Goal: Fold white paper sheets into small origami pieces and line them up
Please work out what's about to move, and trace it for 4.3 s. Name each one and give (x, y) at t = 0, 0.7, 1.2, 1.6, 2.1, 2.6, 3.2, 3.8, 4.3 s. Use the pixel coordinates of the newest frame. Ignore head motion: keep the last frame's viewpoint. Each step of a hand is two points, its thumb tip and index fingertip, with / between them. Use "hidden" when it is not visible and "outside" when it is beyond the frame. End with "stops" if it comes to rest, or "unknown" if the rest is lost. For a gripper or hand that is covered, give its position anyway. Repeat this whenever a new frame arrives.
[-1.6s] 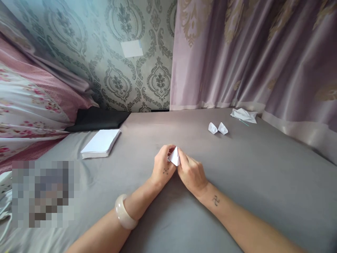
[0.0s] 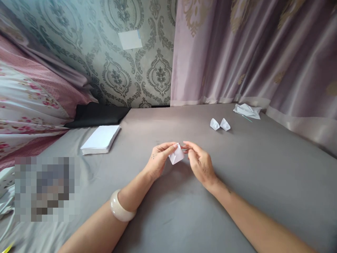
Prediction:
white origami paper piece: (176, 155) (177, 154) (178, 159) (181, 153) (182, 155) (185, 159) (185, 163) stops
left hand: (178, 146)/(179, 146) (178, 146)/(178, 147) (181, 147)/(180, 153) (181, 150)/(180, 155) (182, 151)/(180, 158) (182, 153)/(182, 159) (178, 159)/(177, 162) (180, 167)/(185, 167) (182, 165)/(182, 167)
right hand: (188, 151)/(181, 145) (180, 151)/(178, 152) (181, 151)/(178, 154) (184, 147)/(181, 151) (182, 149)/(180, 153) (184, 148)/(182, 152) (188, 153)/(184, 154) (195, 169)/(181, 161) (193, 166)/(184, 166)

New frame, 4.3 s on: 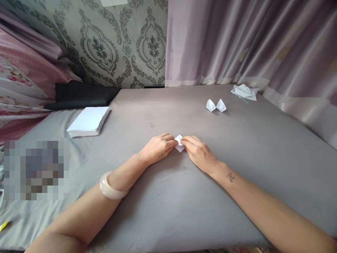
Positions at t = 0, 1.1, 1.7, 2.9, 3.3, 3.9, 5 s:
left hand: (176, 145)/(177, 147) (173, 147)/(175, 148) (176, 147)/(179, 145) (174, 139)/(173, 143) (174, 139)/(171, 143) (175, 146)/(178, 147) (179, 147)/(177, 145)
right hand: (187, 145)/(178, 145) (183, 150)/(176, 139) (185, 149)/(176, 141) (185, 139)/(186, 145) (185, 139)/(186, 144) (189, 146)/(178, 140) (183, 145)/(183, 135)

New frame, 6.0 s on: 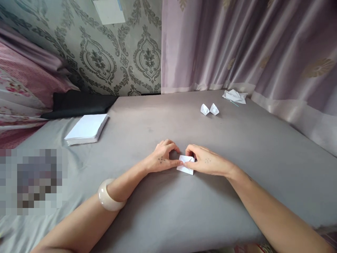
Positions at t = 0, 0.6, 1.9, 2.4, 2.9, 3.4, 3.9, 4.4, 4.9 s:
white origami paper piece: (186, 164) (180, 140) (175, 142) (175, 143) (175, 142) (177, 142) (174, 142) (173, 142) (177, 142)
left hand: (183, 163)/(180, 154) (181, 145)/(179, 142) (170, 144)/(170, 146) (170, 144)/(169, 148) (169, 144)/(169, 145) (174, 146)/(177, 147) (171, 149)/(173, 150) (168, 148)/(166, 155) (173, 145)/(171, 145)
right hand: (187, 163)/(189, 160) (184, 141)/(179, 141) (181, 141)/(180, 147) (180, 141)/(183, 147) (180, 141)/(186, 145) (186, 138)/(185, 139) (179, 152)/(173, 141) (176, 140)/(178, 149) (177, 143)/(176, 139)

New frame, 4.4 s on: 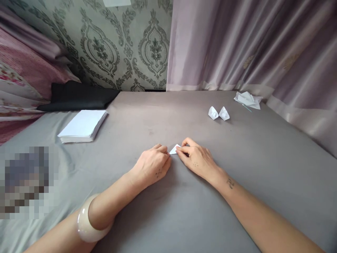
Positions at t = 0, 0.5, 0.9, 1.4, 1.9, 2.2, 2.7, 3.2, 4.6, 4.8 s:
white origami paper piece: (175, 150) (179, 149) (180, 150) (183, 154) (183, 153) (183, 153) (184, 152) (184, 151) (179, 151) (179, 150)
left hand: (169, 157)/(166, 163) (174, 153)/(172, 152) (179, 152)/(177, 155) (181, 149)/(184, 155) (183, 155)/(183, 153) (183, 157)/(181, 150) (182, 152)/(182, 151) (185, 159)/(185, 151) (185, 159)/(181, 152) (183, 157)/(180, 152)
right hand: (179, 148)/(180, 157) (179, 150)/(178, 146) (179, 152)/(178, 152) (186, 148)/(182, 150) (183, 150)/(182, 139) (183, 153)/(182, 146) (183, 152)/(185, 150) (184, 154)/(185, 152) (181, 160)/(183, 148) (180, 157)/(181, 149)

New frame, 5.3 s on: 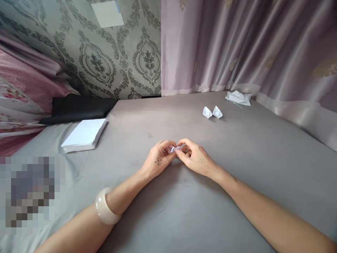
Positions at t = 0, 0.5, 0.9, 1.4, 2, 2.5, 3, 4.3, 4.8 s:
white origami paper piece: (176, 149) (177, 154) (177, 154) (177, 154) (177, 156) (178, 156) (178, 155) (178, 144) (172, 146)
left hand: (179, 152)/(178, 149) (179, 152)/(178, 149) (179, 154)/(178, 149) (174, 154)/(177, 154) (174, 158)/(182, 162) (173, 159)/(180, 162) (174, 159)/(181, 161) (174, 157)/(176, 150) (174, 143)/(175, 143)
right hand: (177, 151)/(178, 148) (179, 150)/(177, 148) (180, 150)/(178, 151) (183, 153)/(180, 156) (184, 156)/(177, 162) (185, 157)/(179, 161) (186, 157)/(178, 162) (190, 151)/(179, 145) (181, 156)/(172, 147)

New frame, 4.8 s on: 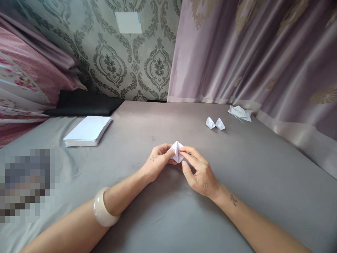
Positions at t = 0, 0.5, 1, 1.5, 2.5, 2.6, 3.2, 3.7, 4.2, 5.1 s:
white origami paper piece: (177, 152) (179, 154) (181, 158) (185, 160) (185, 162) (184, 163) (182, 162) (181, 158) (182, 153) (182, 157)
left hand: (178, 149)/(179, 150) (181, 149)/(180, 153) (182, 155)/(178, 157) (184, 157)/(183, 164) (184, 158)/(179, 163) (183, 158)/(179, 163) (184, 158)/(178, 163) (185, 158)/(182, 158) (185, 158)/(183, 159) (186, 157)/(182, 162)
right hand: (185, 163)/(177, 154) (187, 152)/(180, 152) (184, 157)/(182, 159) (189, 158)/(186, 162) (187, 155)/(186, 164) (187, 154)/(185, 164) (185, 156)/(183, 163) (184, 158)/(184, 153) (185, 153)/(183, 153) (185, 154)/(182, 156)

